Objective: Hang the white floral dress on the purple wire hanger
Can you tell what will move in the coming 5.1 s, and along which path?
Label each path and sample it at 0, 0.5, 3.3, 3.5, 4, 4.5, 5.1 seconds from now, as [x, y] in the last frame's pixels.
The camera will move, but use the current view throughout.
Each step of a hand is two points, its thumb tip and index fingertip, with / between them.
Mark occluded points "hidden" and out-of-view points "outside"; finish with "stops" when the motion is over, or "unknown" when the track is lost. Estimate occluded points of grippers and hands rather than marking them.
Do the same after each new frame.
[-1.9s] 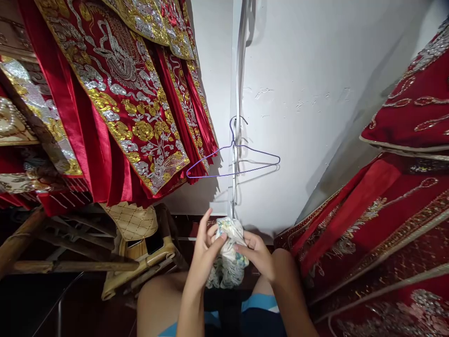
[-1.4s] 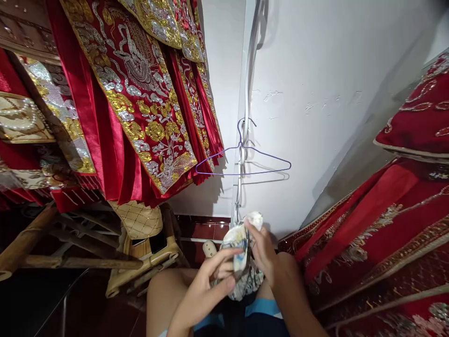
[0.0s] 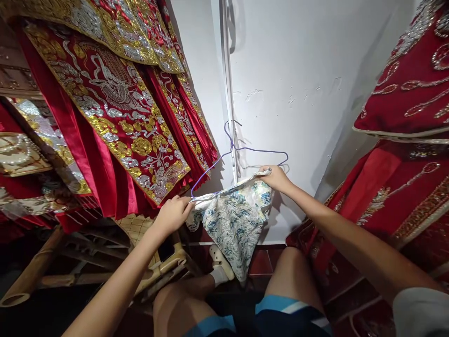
white floral dress: [236, 220] [236, 225] [228, 214] [231, 211] [228, 214] [223, 219] [228, 222]
left hand: [194, 204]/[191, 210] [204, 176]/[204, 178] [189, 197]/[205, 196] [211, 218]/[211, 212] [233, 245]/[225, 231] [232, 253]/[224, 235] [229, 251]/[226, 238]
right hand: [257, 178]/[258, 179] [257, 185]/[261, 187] [275, 180]/[282, 160] [266, 176]/[273, 154] [253, 229]/[251, 230] [244, 220]/[244, 227] [248, 226]/[251, 239]

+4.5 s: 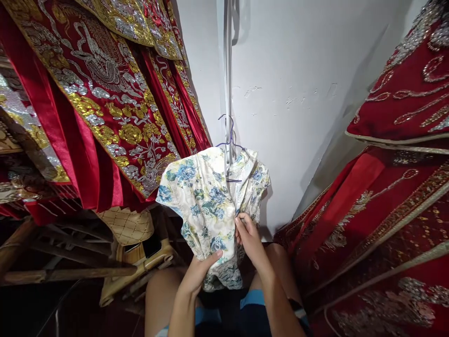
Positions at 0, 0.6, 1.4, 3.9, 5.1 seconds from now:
white floral dress: [215, 215] [220, 218] [229, 204] [241, 262] [227, 253]
left hand: [222, 249]/[214, 231] [219, 247]/[216, 234] [241, 241]/[242, 243] [239, 223]/[241, 230] [188, 224]/[189, 228]
right hand: [236, 217]/[235, 224] [239, 222]/[242, 236] [239, 197]/[241, 207] unknown

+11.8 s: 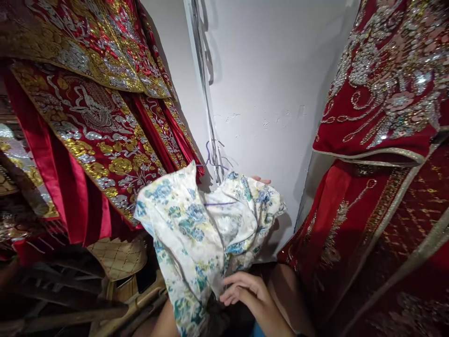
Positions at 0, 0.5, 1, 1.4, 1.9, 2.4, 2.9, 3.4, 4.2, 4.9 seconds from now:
white floral dress: hidden [217, 247] [214, 243] [218, 235] [216, 234] [222, 232] [221, 233] [222, 230] [219, 230] [216, 230]
right hand: [231, 284]/[222, 285] [224, 271]/[228, 273] [221, 256]/[229, 272] [222, 266]/[220, 282] [226, 234]/[227, 242] [226, 262]/[230, 264] [230, 263]/[231, 263] [231, 265]/[228, 261] [219, 193]/[217, 191] [217, 190]/[213, 188]

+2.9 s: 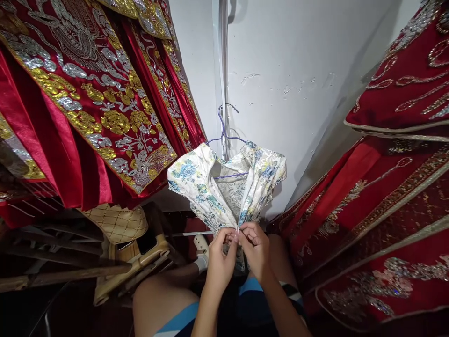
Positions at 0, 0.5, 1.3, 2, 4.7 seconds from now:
white floral dress: [229, 204] [230, 202] [230, 201] [232, 199] [237, 249]
left hand: [236, 236]/[238, 237] [236, 237]/[238, 238] [240, 240]/[240, 244] [231, 152]/[234, 152] [220, 239]/[203, 243]
right hand: [238, 231]/[239, 231] [239, 232]/[236, 230] [234, 163]/[231, 161] [235, 158]/[231, 156] [257, 240]/[257, 245]

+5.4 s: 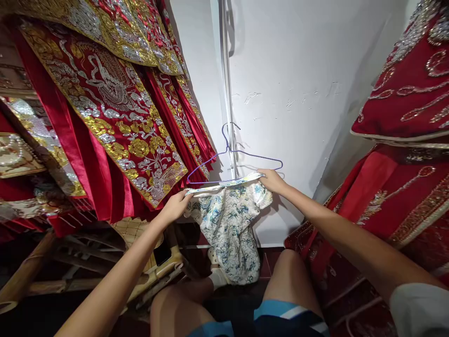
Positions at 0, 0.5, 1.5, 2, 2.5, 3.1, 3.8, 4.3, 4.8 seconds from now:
white floral dress: [230, 225] [237, 212] [243, 218] [241, 221] [239, 224] [247, 241] [208, 258] [237, 214] [235, 220]
purple wire hanger: [232, 165] [242, 158] [238, 158] [235, 158] [233, 158] [206, 198] [218, 197] [231, 157] [234, 165]
left hand: [192, 193]/[194, 196] [207, 165]/[206, 167] [214, 166]/[223, 158] unknown
right hand: [261, 180]/[255, 181] [270, 175]/[271, 182] [276, 165]/[273, 158] unknown

